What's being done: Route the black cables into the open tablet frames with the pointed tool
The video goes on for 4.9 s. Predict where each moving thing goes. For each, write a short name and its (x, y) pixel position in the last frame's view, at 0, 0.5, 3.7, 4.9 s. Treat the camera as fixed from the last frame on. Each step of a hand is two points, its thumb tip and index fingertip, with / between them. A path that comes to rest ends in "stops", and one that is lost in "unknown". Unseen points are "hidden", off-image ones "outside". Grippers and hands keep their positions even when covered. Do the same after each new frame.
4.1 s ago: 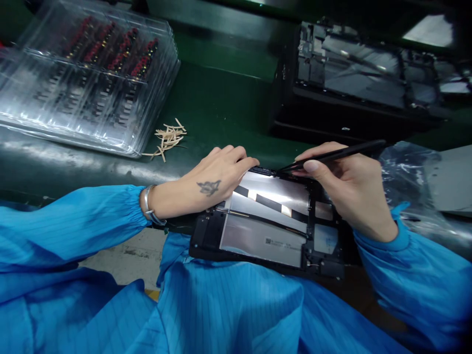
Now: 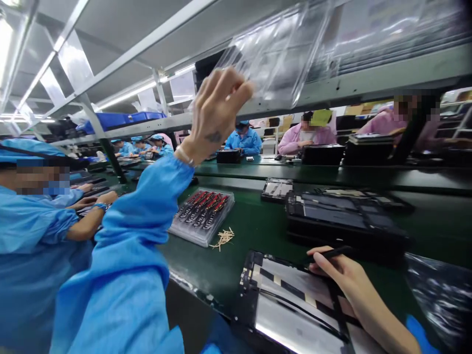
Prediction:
empty clear plastic tray: (269, 59) (302, 55) hidden hidden
left hand: (240, 90)/(246, 94) (296, 42)/(304, 45) (237, 188)/(242, 192) (235, 205)/(234, 204)

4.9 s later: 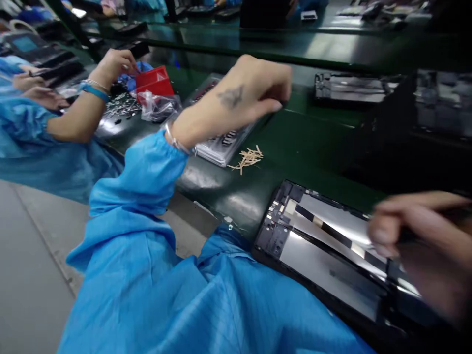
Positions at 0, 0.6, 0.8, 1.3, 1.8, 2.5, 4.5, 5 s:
black pointed tweezers: hidden (373, 200) (367, 204) (370, 197) (389, 193) (418, 188) (425, 218) outside
black flex cable: (274, 113) (345, 183) (346, 184) (338, 206) (354, 190) (379, 164) (337, 216) (406, 198)
tan backing strip: hidden (348, 169) (352, 174) (279, 135) (257, 152) hidden hidden hidden
left hand: (288, 107)/(279, 105) (352, 198)/(338, 187) (340, 190)/(323, 190) (272, 148)/(267, 154) (249, 146)/(253, 153) (401, 184)/(363, 199) (280, 240)/(280, 221) (391, 202)/(344, 200)
right hand: (393, 203)/(369, 207) (331, 197)/(327, 196) (339, 199)/(335, 213) (336, 199)/(327, 200) unknown

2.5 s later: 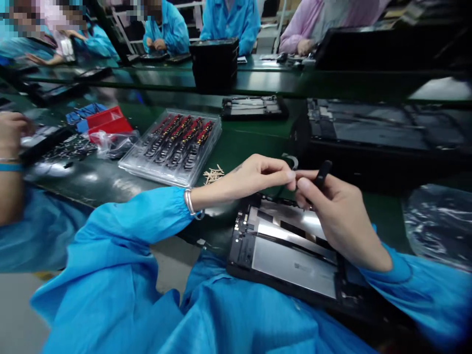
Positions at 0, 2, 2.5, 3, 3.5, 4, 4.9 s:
black pointed tweezers: (320, 179) (324, 201) (356, 188) (321, 189) (334, 197) (353, 226) (350, 219)
black flex cable: (294, 167) (278, 214) (312, 189) (292, 170) (292, 181) (311, 220) (313, 216)
left hand: (305, 180)/(293, 195) (243, 248)/(241, 230) (305, 194)/(281, 199) (307, 168)/(315, 172) (300, 184)/(321, 165) (282, 219)/(287, 210) (290, 220)/(295, 215)
right hand: (292, 180)/(286, 180) (301, 198)/(302, 203) (311, 186)/(313, 195) (297, 186)/(286, 192) (308, 195)/(306, 206) (336, 225)/(335, 233) (330, 219)/(331, 223)

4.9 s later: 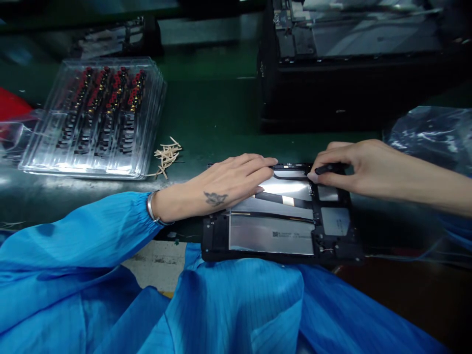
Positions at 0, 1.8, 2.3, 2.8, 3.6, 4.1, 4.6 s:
black pointed tweezers: (328, 170) hidden (299, 268) (354, 258) (468, 237) (357, 256) (297, 267)
open tablet frame: (279, 209) (272, 207) (284, 208) (304, 198) (348, 176) (303, 202) (275, 217)
black flex cable: (289, 177) hidden (303, 172) hidden hidden hidden hidden
left hand: (262, 190)/(269, 181) (283, 163)/(287, 164) (292, 161)/(286, 173) (352, 111)/(314, 136) (289, 135)/(259, 166) unknown

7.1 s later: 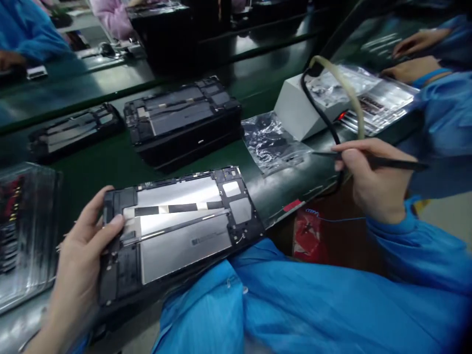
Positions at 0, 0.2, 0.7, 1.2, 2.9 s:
black pointed tweezers: (369, 159) (335, 161) (306, 153) (300, 157) (186, 163)
open tablet frame: (181, 228) (188, 227) (197, 226) (196, 226) (212, 223)
left hand: (132, 224)/(112, 188) (149, 218)/(131, 189) (154, 218)/(140, 187) (148, 209)/(139, 187) (158, 207)/(168, 198)
right hand: (340, 149)/(330, 149) (312, 161)/(312, 156) (289, 155)/(286, 153) (284, 161)/(282, 158) (176, 175)/(182, 171)

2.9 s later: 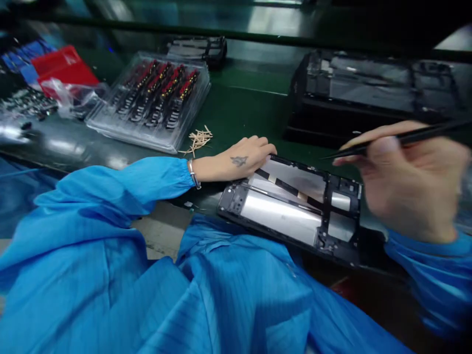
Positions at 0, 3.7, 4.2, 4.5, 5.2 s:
black pointed tweezers: (395, 141) hidden (309, 147) (316, 148) (307, 160)
open tablet frame: (291, 206) (280, 210) stops
black flex cable: hidden (175, 90) (273, 135) (279, 135) (270, 153)
tan backing strip: hidden hidden (272, 131) (279, 130) (254, 141)
left hand: (268, 157)/(272, 156) (176, 80)/(184, 83) (275, 199)/(279, 193) (277, 176)/(278, 174) (238, 140)/(232, 150)

